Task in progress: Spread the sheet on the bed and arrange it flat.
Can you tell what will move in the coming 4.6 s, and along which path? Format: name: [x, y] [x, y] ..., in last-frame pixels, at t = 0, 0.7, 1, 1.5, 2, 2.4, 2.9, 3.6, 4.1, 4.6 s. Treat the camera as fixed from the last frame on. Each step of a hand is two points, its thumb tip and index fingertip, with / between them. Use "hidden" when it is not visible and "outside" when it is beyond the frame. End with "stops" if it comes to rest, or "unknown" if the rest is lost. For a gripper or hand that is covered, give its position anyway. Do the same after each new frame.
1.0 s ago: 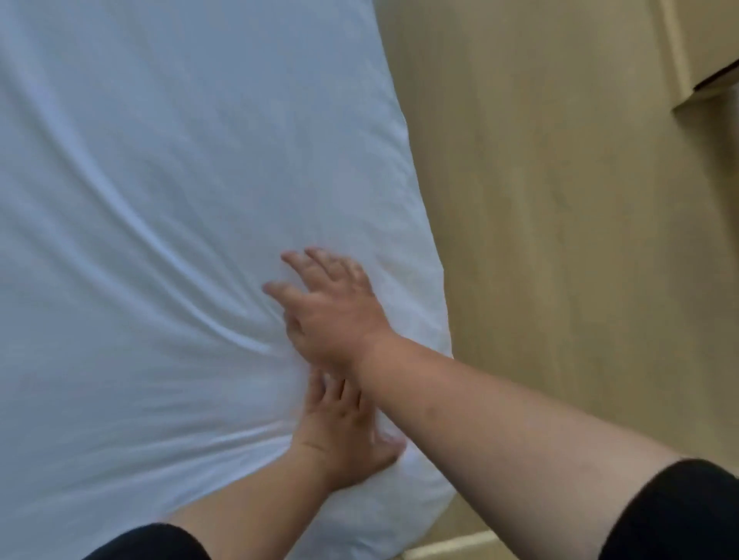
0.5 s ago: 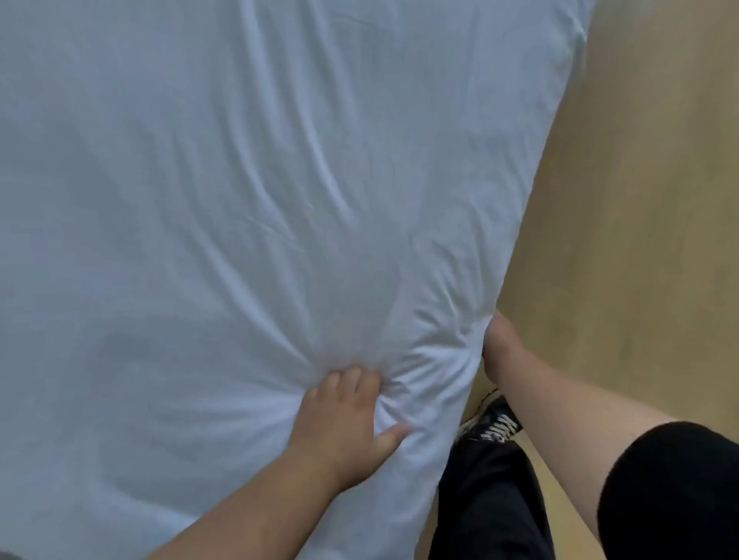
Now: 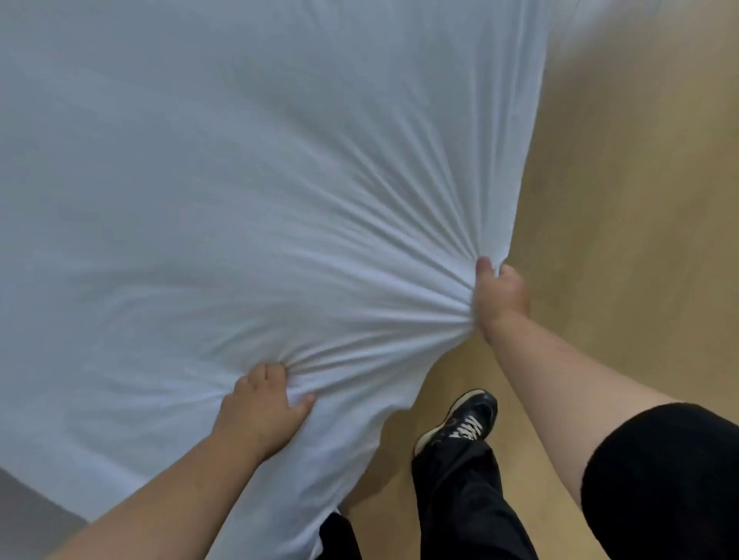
white bed sheet: [242, 219] [265, 95] [265, 95] [265, 95] outside outside [374, 24] [295, 278] [283, 281] [250, 278]
left hand: [312, 391]/[284, 378] [387, 261]/[377, 244] [393, 83]/[380, 85] outside outside outside [516, 86]/[522, 86] [354, 433]/[364, 393] [367, 448]/[351, 439] [389, 502]/[384, 516]
right hand: [478, 255]/[474, 274] [653, 215]/[648, 234] outside outside outside outside [543, 18]/[524, 22] [439, 206]/[443, 210] [434, 233]/[428, 236] [515, 259]/[518, 264]

